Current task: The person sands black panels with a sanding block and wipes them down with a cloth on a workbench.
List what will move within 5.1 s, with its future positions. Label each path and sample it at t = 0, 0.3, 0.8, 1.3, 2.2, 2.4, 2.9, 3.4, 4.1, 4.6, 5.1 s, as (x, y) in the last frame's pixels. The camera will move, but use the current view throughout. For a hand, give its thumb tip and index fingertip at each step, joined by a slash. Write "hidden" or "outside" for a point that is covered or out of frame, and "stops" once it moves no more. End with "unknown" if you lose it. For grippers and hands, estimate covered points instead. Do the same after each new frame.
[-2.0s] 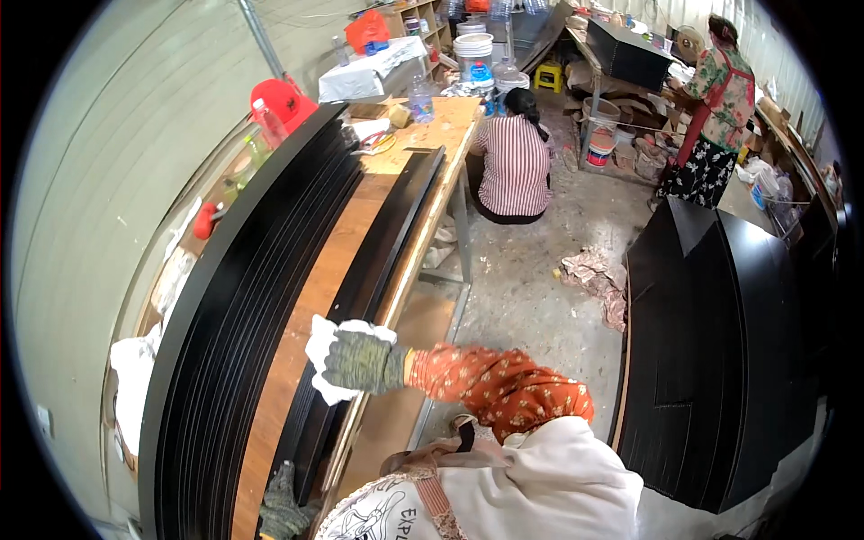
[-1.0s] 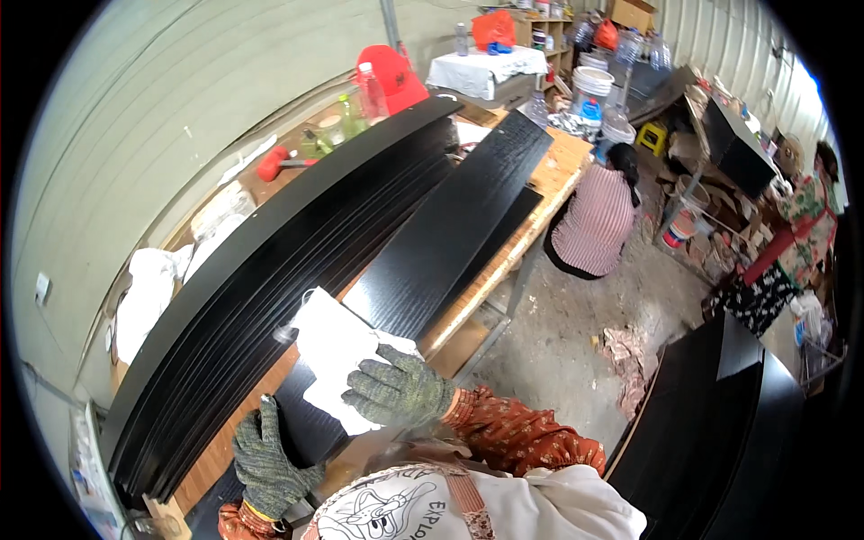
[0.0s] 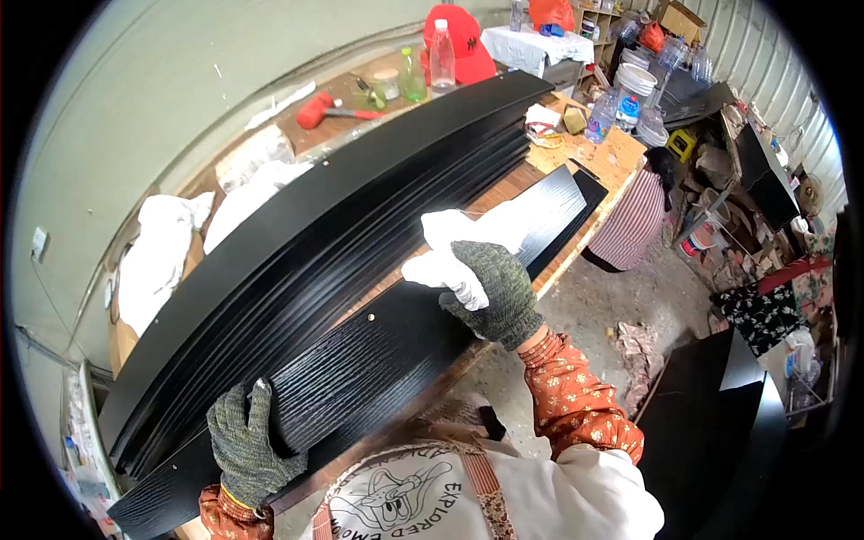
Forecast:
white wiping cloth: (448, 254) (560, 215) (541, 186) (471, 266) (477, 243) (482, 235) (465, 236) (381, 331) (442, 116) (375, 132) (388, 52)
long black panel: (371, 354) (400, 359) (373, 373) (298, 425) (314, 409) (312, 402) (319, 410) (306, 426) (183, 310) (197, 308) (246, 283)
left hand: (294, 449)/(261, 384) (321, 464)/(290, 399) (326, 412)/(319, 375) (341, 391)/(321, 368) (357, 370)/(324, 343) (346, 375)/(314, 371) (351, 355)/(333, 372) (350, 383)/(328, 388) (156, 280)/(146, 302) (188, 274)/(170, 277) (201, 314)/(181, 269)
right hand: (446, 295)/(449, 251) (554, 227)/(564, 203) (546, 186)/(545, 161) (461, 269)/(443, 256) (454, 254)/(473, 253) (467, 250)/(472, 240) (464, 255)/(443, 233) (396, 342)/(356, 330) (395, 121)/(381, 96) (338, 125)/(341, 107) outside

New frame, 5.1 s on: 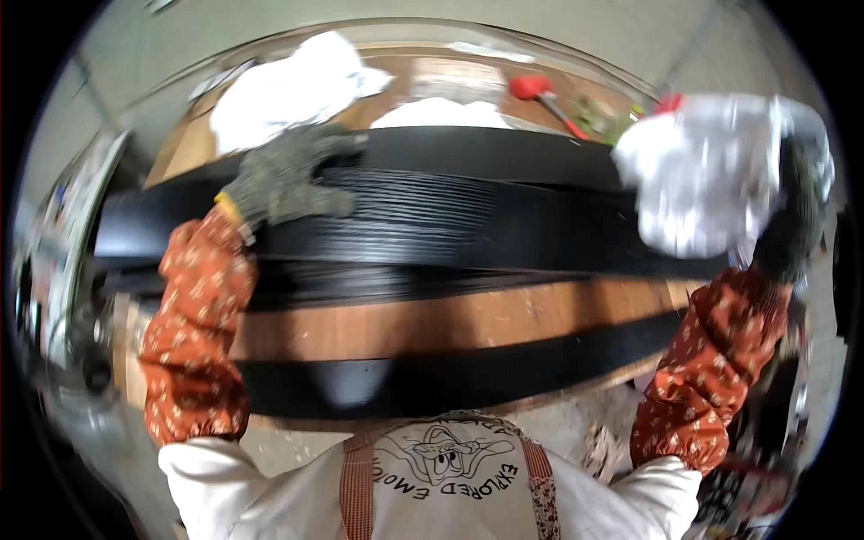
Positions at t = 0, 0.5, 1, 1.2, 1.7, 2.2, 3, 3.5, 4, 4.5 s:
white wiping cloth: (702, 175) (533, 314) (553, 305) (544, 295) (580, 344) (592, 364) (703, 221) (657, 208) (641, 192) (373, 284)
long black panel: (425, 219) (504, 228) (548, 199) (546, 188) (533, 193) (610, 198) (594, 209) (506, 185) (336, 192) (394, 114)
left hand: (350, 212)/(351, 144) (339, 215)/(346, 143) (326, 243)/(354, 156) (332, 259)/(369, 155) (329, 266)/(363, 156) (578, 246)/(589, 166) (556, 250)/(577, 167) (547, 252)/(552, 169) (293, 268)/(327, 164) (307, 325)/(281, 315)
right hand: (752, 175)/(752, 153) (570, 294)/(578, 267) (575, 245)/(566, 221) (564, 243)/(546, 218) (592, 310)/(583, 294) (595, 347)/(594, 329) (700, 239)/(715, 215) (657, 231)/(662, 204) (636, 197)/(630, 171) (408, 346)/(400, 310)

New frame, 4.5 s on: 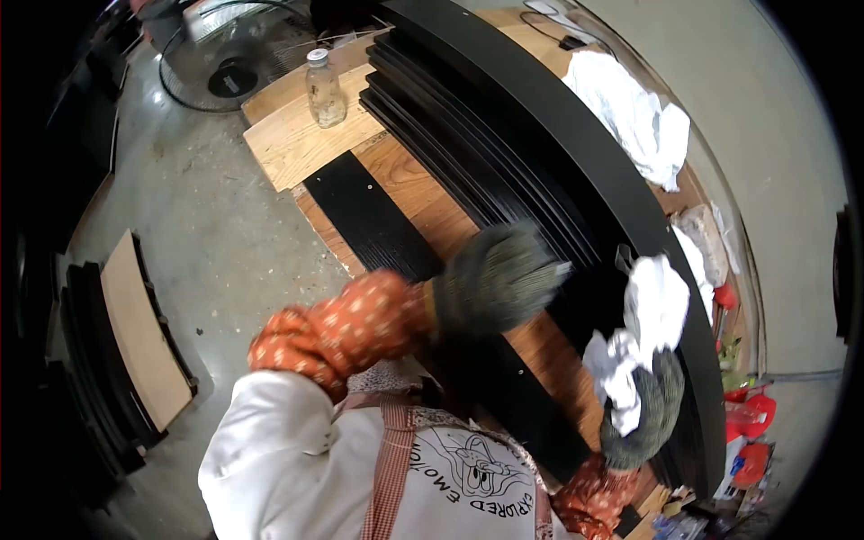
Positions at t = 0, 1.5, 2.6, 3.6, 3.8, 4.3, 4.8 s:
white wiping cloth: (641, 331) (599, 455) (441, 328) (248, 209) (294, 201) (403, 302) (463, 230)
long black panel: (466, 344) (550, 432) (532, 409) (462, 340) (460, 345) (492, 313) (488, 392)
left hand: (537, 281)/(549, 261) (541, 426)/(568, 409) (436, 353)/(431, 334) (238, 213)/(229, 209) (270, 229)/(259, 206) (371, 275)/(360, 264) (417, 249)/(438, 224)
right hand: (615, 382)/(637, 361) (571, 486)/(600, 470) (591, 472)/(614, 459) (477, 410)/(507, 356) (483, 416)/(508, 364) (523, 422)/(556, 370) (481, 425)/(507, 381)

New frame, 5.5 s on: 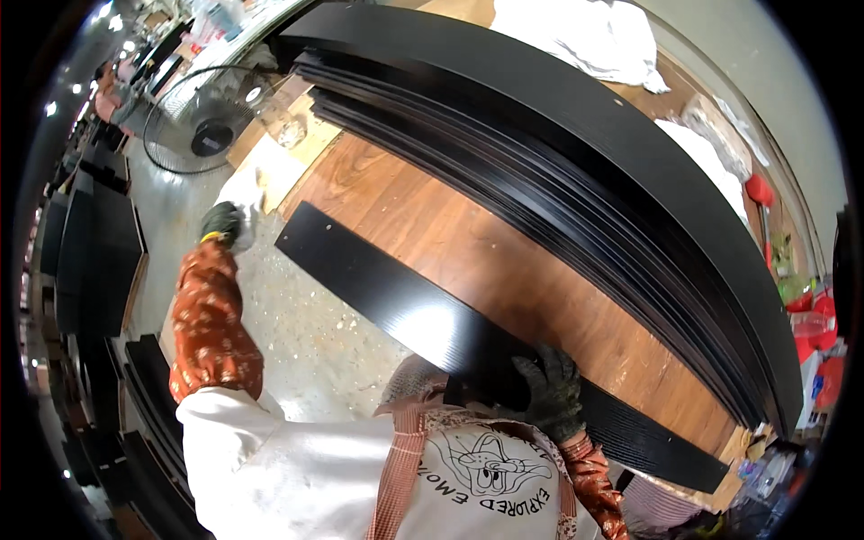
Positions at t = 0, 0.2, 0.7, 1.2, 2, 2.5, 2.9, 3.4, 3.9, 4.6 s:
white wiping cloth: (243, 200) (243, 207) (300, 200) (519, 273) (499, 327) (510, 338) (507, 331) (511, 335) (497, 335) (470, 307)
long black panel: (483, 351) (478, 317) (470, 301) (448, 289) stops
clear bottle with white cap: (277, 119) (277, 119) (277, 119) (277, 119) (300, 103) (327, 190) (376, 217) (336, 206) (385, 198) (394, 151)
left hand: (236, 211)/(234, 215) (234, 221)/(232, 208) (297, 224)/(295, 207) (431, 271)/(419, 228) (318, 126)/(314, 102) (329, 186)/(349, 172) (366, 211)/(383, 203) (323, 201)/(359, 186) (366, 204)/(403, 184) (398, 188)/(408, 145)
right hand: (496, 405)/(518, 359) (509, 391)/(531, 340) (514, 383)/(536, 331) (452, 320)/(455, 267) (477, 298)/(516, 285) (491, 292)/(531, 293) (496, 287)/(535, 289) (502, 290)/(533, 293) (483, 297)/(515, 297) (445, 282)/(473, 270)

